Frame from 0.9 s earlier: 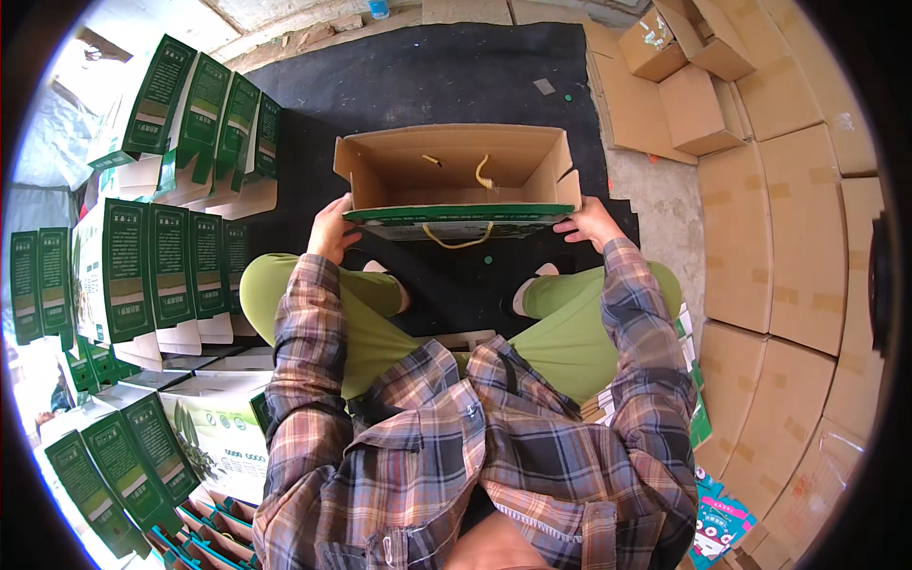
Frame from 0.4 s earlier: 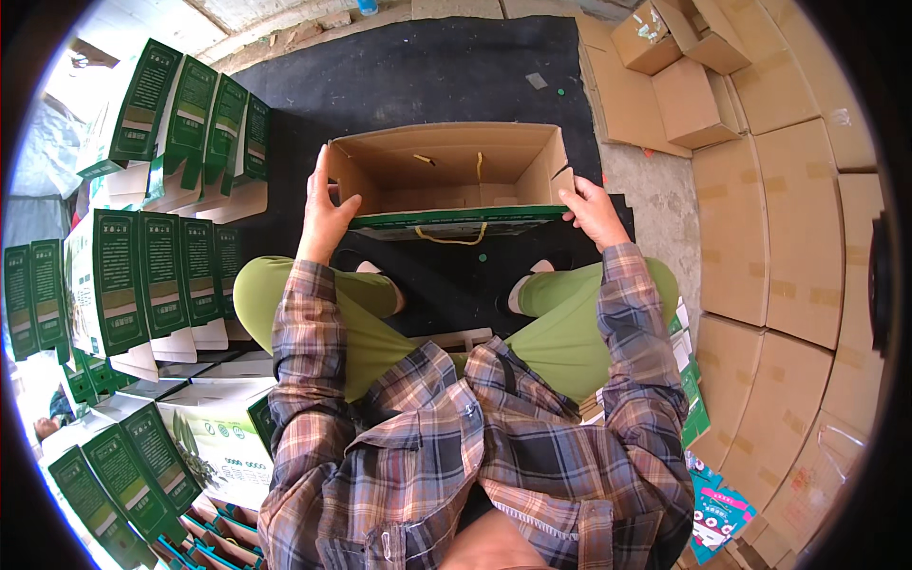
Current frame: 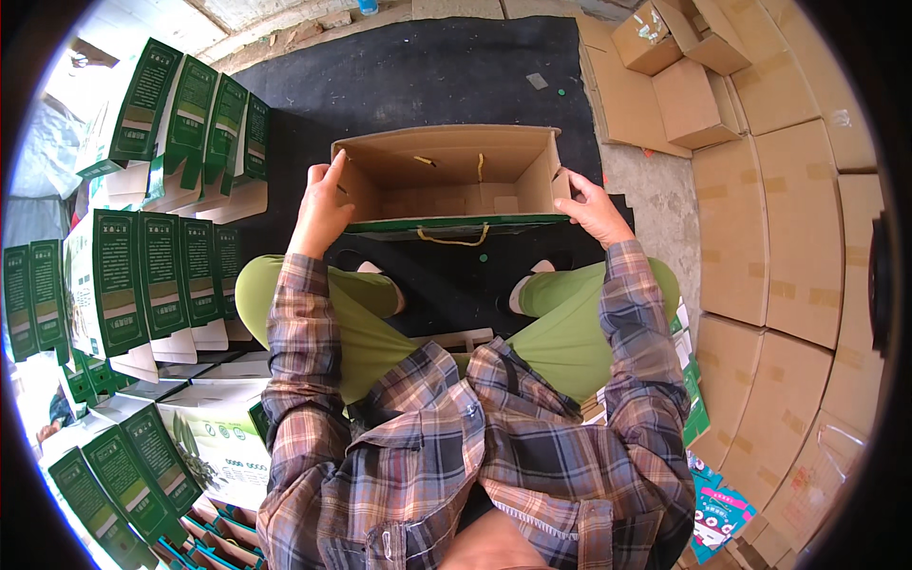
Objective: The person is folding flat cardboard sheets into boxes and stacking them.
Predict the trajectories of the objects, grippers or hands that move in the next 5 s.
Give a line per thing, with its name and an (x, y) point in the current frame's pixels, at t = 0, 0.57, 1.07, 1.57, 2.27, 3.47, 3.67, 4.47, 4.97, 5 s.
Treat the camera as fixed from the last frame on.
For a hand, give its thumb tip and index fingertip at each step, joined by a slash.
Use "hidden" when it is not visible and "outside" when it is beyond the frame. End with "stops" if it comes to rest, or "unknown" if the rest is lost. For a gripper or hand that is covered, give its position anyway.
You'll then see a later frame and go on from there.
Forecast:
green and white gift box with yellow handles: (449, 184) (451, 185) (451, 185) (446, 186) (447, 189) (426, 124) (330, 70) (42, 367) (45, 328) (57, 311)
left hand: (347, 201)/(343, 147) (361, 198)/(353, 143) (383, 207)/(367, 172) (376, 188)/(372, 168) (398, 229)/(403, 180) (389, 183)/(350, 156) (269, 164)/(256, 150) (52, 354)/(59, 338) (56, 355)/(66, 361) (57, 353)/(66, 366)
right hand: (557, 197)/(555, 166) (540, 193)/(552, 154) (542, 167)/(544, 157) (529, 210)/(531, 166) (520, 220)/(516, 174) (612, 194)/(615, 175) (602, 184)/(602, 166) (649, 184)/(651, 170) (672, 218)/(675, 208) (676, 225)/(679, 215)

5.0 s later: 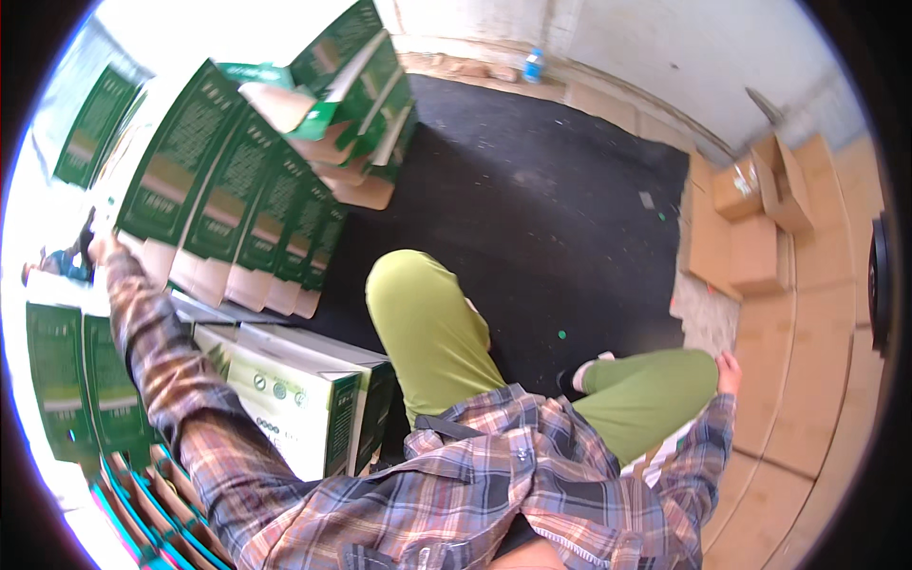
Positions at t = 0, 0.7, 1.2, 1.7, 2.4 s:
flat green and white cardboard sheet: hidden (678, 509) (678, 509) (676, 521) (700, 503)
left hand: (105, 207)/(106, 226) (522, 283)/(536, 271) (507, 308)/(517, 295) (507, 313)/(514, 299) (520, 317)/(528, 304)
right hand: (722, 356)/(726, 349) (612, 469)/(613, 465) (554, 504)/(547, 505) (567, 532)/(562, 525) (646, 518)/(641, 512)

